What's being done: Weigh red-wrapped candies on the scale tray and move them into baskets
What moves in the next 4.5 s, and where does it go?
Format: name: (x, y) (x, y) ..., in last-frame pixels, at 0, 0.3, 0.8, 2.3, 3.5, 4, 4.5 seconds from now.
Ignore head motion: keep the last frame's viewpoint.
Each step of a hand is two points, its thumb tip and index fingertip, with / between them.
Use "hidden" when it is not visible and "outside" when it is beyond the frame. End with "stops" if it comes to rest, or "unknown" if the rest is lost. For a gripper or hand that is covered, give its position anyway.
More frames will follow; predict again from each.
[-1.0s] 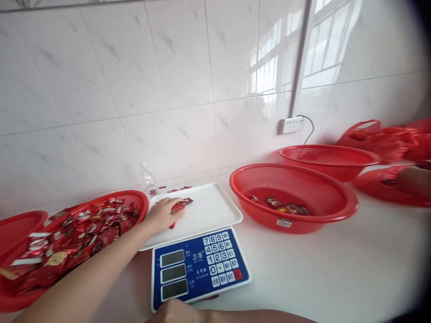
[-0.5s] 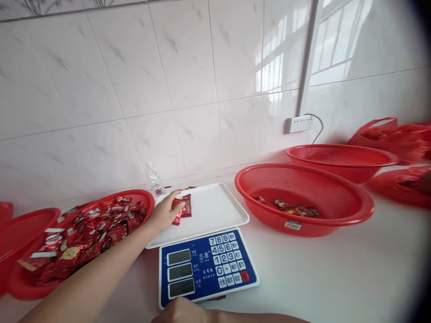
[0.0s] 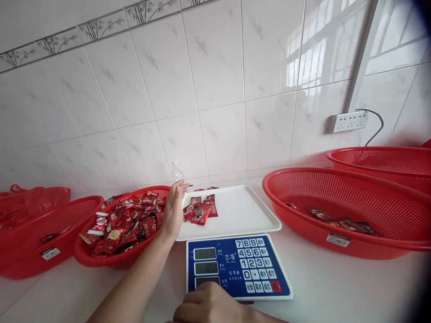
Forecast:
handful of red-wrapped candies: (201, 210) (200, 212) (201, 214) (186, 207) (209, 207) (219, 203) (213, 191)
left hand: (179, 189)/(185, 183) (195, 216)/(196, 210) (197, 226)/(199, 226) (183, 214)/(187, 207) (216, 212)/(207, 197) (214, 206)/(213, 206) (203, 183)/(204, 184)

